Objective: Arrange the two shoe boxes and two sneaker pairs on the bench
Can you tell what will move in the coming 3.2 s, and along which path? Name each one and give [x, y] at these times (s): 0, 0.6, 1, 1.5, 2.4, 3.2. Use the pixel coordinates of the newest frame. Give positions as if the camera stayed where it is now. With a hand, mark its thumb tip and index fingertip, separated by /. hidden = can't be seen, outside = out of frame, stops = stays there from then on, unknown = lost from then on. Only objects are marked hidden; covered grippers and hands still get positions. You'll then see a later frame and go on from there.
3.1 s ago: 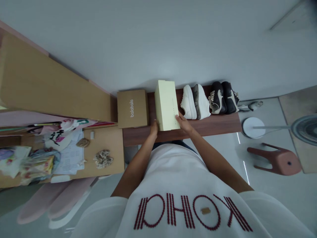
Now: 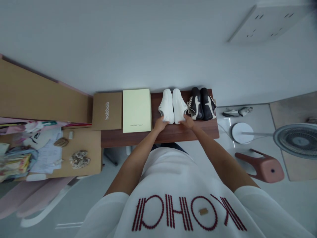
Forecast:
white sneaker: [167, 106] [160, 107] stops
left hand: [169, 123]/[167, 120] [166, 123]/[166, 121] [165, 121]/[166, 121] [183, 119]/[184, 115] [198, 116]/[198, 115] [197, 116]/[197, 115]

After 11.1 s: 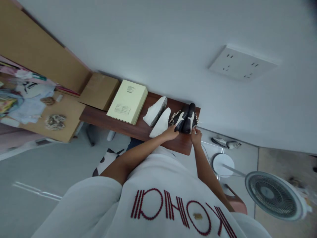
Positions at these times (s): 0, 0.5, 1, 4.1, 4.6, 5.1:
brown balabala shoe box: [100, 91] [100, 91] [100, 91] [88, 87] [96, 88] [93, 87]
right hand: [193, 129]/[193, 129] [157, 140]/[158, 136] [85, 127]/[92, 123] [75, 94]/[97, 95] [90, 97]/[105, 95] [91, 97]/[106, 99]

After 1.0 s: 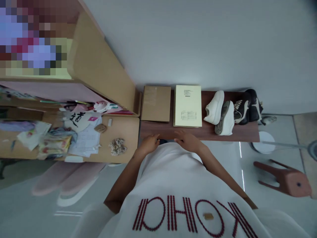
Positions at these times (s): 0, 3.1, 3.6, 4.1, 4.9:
brown balabala shoe box: [157, 104] [150, 101] [156, 100] stops
left hand: [159, 140]/[160, 135] [142, 110]/[148, 110] [146, 112]/[148, 113] [144, 110]/[139, 106] [147, 112]/[143, 108]
right hand: [174, 140]/[172, 134] [152, 111]/[159, 106] [165, 110]/[169, 104] [161, 109]/[164, 108] [160, 109]/[164, 109]

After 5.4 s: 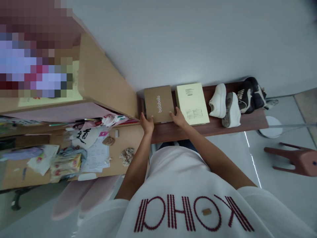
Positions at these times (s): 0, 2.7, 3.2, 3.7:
pale yellow shoe box: [192, 104] [195, 100] [198, 102] [194, 103]
right hand: [169, 111]/[175, 107] [205, 111]/[201, 105] [214, 111]/[210, 106] unknown

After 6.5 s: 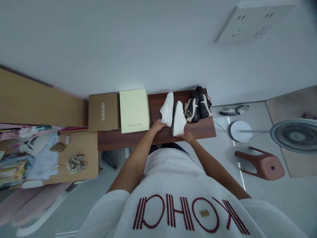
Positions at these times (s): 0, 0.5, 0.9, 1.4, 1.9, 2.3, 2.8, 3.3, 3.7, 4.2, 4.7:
white sneaker: [165, 109] [165, 108] [160, 107] stops
white sneaker: [179, 119] [178, 114] [175, 107] [172, 106] stops
right hand: [175, 136]/[179, 133] [176, 131]/[177, 131] [174, 124]/[175, 124] [171, 122]/[172, 122] [169, 122]/[169, 122] [169, 121]/[170, 120] [201, 117]/[203, 110] [201, 119]/[203, 116] [203, 119]/[203, 117] [203, 116]/[201, 115] [202, 115]/[201, 113]

